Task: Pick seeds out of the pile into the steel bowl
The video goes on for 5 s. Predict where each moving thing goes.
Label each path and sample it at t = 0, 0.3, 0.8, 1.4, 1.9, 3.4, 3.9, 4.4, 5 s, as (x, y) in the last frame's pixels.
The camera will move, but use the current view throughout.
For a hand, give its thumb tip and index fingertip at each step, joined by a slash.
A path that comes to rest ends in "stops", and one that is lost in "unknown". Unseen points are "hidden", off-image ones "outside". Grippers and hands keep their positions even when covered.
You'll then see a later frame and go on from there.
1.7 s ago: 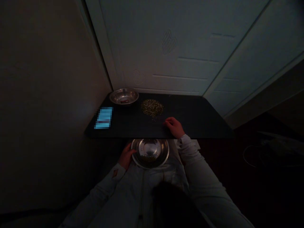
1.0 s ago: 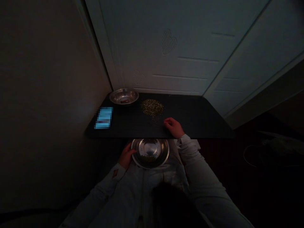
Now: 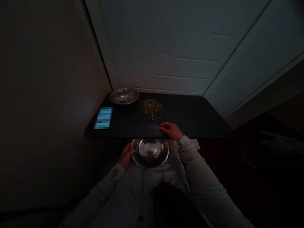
clear plastic scraper: (154, 130) (153, 131) (152, 130) (168, 120) stops
right hand: (160, 129)/(159, 128) (159, 130)/(159, 129) (159, 131)/(159, 130) (173, 118)/(173, 119) (172, 119)/(172, 120) stops

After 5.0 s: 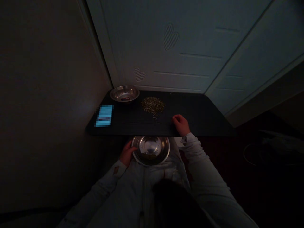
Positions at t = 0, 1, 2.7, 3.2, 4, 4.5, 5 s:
clear plastic scraper: (167, 118) (166, 118) (166, 123) (166, 122) (158, 124) (155, 126) (153, 128)
left hand: (138, 147)/(138, 140) (137, 147)/(137, 139) (137, 150)/(136, 147) (138, 150)/(136, 150) (138, 149)/(136, 148) stops
right hand: (173, 118)/(173, 119) (173, 118)/(172, 119) (172, 121)/(172, 121) (173, 121)/(173, 120) (165, 123)/(164, 123) (162, 125)/(160, 125) (160, 127)/(160, 128)

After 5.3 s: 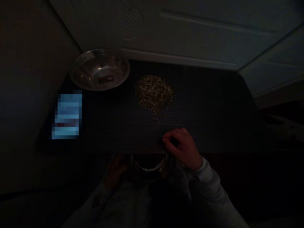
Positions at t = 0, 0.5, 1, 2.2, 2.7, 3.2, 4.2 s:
clear plastic scraper: (153, 139) (151, 136) (151, 136) (153, 135) (178, 108) (175, 104) (172, 108)
right hand: (165, 140)/(163, 139) (163, 137)/(162, 135) (162, 137)/(160, 135) (163, 139)/(161, 134) (188, 107)/(185, 104) (185, 107)/(182, 102) (183, 110)/(181, 108)

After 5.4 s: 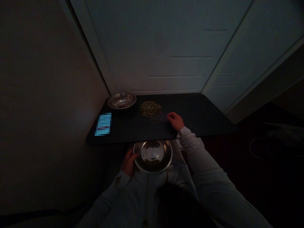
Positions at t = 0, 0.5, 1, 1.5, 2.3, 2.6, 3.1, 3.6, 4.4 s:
clear plastic scraper: (161, 117) (160, 120) (155, 131) (160, 123) (158, 118) (156, 118) (154, 120) (152, 123) (151, 129)
right hand: (168, 118)/(167, 117) (167, 121)/(166, 120) (163, 132)/(162, 132) (166, 124)/(166, 123) (164, 118)/(163, 117) (161, 117)/(160, 117) (160, 120)/(158, 119) (158, 122)/(157, 121) (158, 128)/(157, 127)

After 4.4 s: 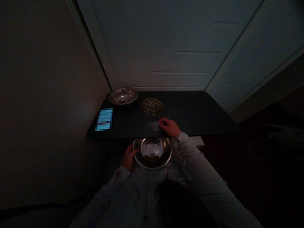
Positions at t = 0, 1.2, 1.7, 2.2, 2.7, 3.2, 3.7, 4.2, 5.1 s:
clear plastic scraper: (152, 126) (153, 126) (152, 127) (153, 127) (157, 124) (156, 125) (158, 121) (168, 113) (164, 116)
right hand: (159, 125)/(158, 124) (160, 125)/(158, 125) (160, 126)/(158, 125) (160, 126)/(158, 125) (164, 124)/(163, 124) (164, 124)/(163, 124) (165, 121)/(165, 121) (175, 114)/(175, 113) (171, 117)/(170, 116)

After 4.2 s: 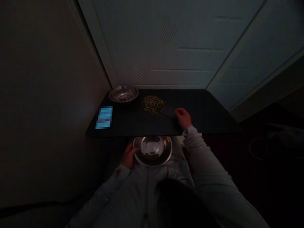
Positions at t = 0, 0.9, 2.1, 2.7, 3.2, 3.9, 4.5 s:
clear plastic scraper: (169, 111) (164, 114) (159, 117) (156, 119) (155, 120) (156, 119) (158, 127)
right hand: (176, 112)/(175, 111) (172, 115)/(171, 115) (166, 118)/(165, 117) (164, 118)/(163, 118) (163, 120)/(162, 119) (163, 120)/(162, 119) (165, 127)/(164, 127)

